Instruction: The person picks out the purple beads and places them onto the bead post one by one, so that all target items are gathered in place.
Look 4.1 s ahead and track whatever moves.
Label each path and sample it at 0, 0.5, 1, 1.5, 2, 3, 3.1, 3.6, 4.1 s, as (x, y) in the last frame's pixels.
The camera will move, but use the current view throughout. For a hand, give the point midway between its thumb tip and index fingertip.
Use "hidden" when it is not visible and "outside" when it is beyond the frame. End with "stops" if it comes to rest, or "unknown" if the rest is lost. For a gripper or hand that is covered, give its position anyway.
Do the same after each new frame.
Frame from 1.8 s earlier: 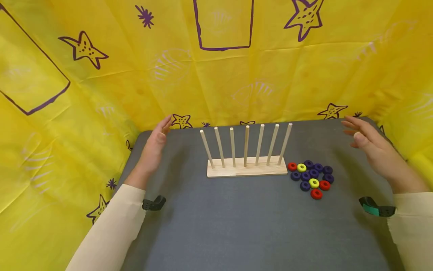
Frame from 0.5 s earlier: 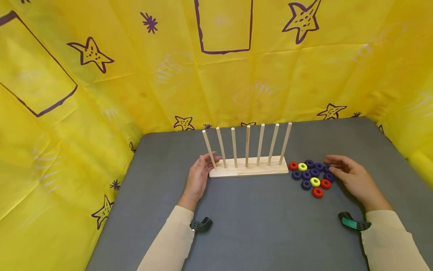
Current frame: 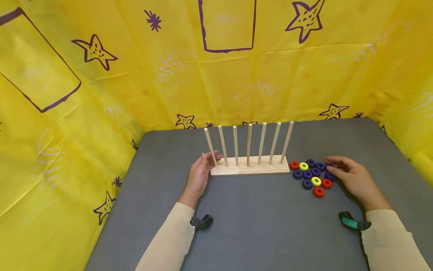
purple bead: (329, 168) (331, 165) (333, 161) (326, 157) (316, 152) (299, 125) (296, 123) (293, 120) (292, 122)
right hand: (326, 163) (328, 165) (330, 160) (324, 156) (313, 152) (295, 127) (294, 125) (291, 121) (290, 124)

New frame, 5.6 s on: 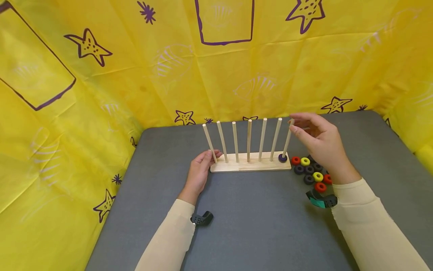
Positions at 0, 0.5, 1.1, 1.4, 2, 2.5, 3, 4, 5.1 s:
purple bead: (321, 161) (321, 161) (321, 161) (321, 161) (321, 161) (323, 159) (323, 157) (325, 148) (314, 140)
right hand: (292, 122) (314, 119) (333, 131) (332, 139) (321, 155) (319, 157) (319, 156) (323, 147) (313, 142)

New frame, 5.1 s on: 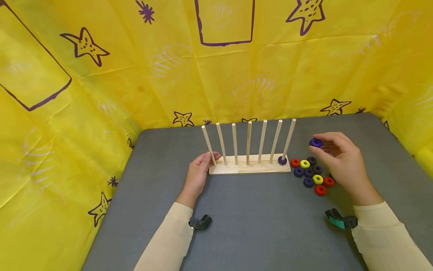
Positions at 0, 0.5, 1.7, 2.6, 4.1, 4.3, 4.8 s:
purple bead: (316, 142) (311, 141) (297, 118) (295, 121) (283, 157) stops
right hand: (313, 144) (308, 144) (294, 121) (291, 122) (304, 121) (309, 121) (318, 129)

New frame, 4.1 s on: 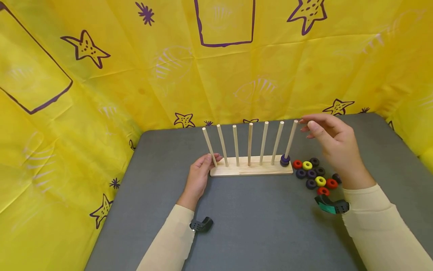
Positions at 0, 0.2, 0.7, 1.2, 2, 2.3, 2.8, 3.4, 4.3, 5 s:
purple bead: (315, 162) (315, 162) (315, 162) (315, 162) (315, 162) (317, 161) (318, 158) (321, 154) (323, 151) (317, 148)
right hand: (306, 122) (311, 122) (321, 130) (324, 140) (315, 156) (313, 159) (314, 158) (319, 153) (320, 151) (314, 148)

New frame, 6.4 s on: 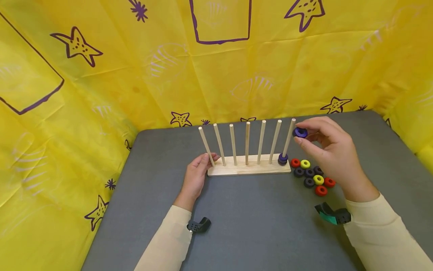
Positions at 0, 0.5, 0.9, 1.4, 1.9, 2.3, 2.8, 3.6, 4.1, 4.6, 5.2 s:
purple bead: (300, 132) (298, 122) (295, 118) (293, 123) (292, 127) (284, 154) stops
right hand: (297, 137) (294, 125) (292, 121) (289, 124) (290, 126) (291, 125) (294, 125) (314, 126) (322, 135) (328, 147) (333, 162)

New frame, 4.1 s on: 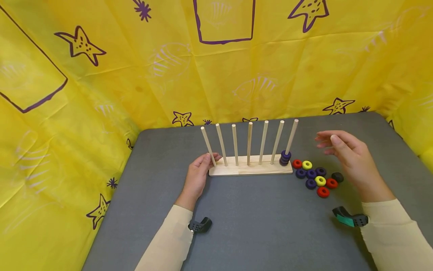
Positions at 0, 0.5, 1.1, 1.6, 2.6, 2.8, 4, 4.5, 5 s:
purple bead: (338, 177) (338, 177) (338, 177) (338, 176) (336, 169) (336, 169) (339, 162) (340, 157) (337, 155)
right hand: (325, 137) (331, 148) (335, 163) (334, 172) (338, 169) (338, 170) (334, 164) (336, 159) (334, 157)

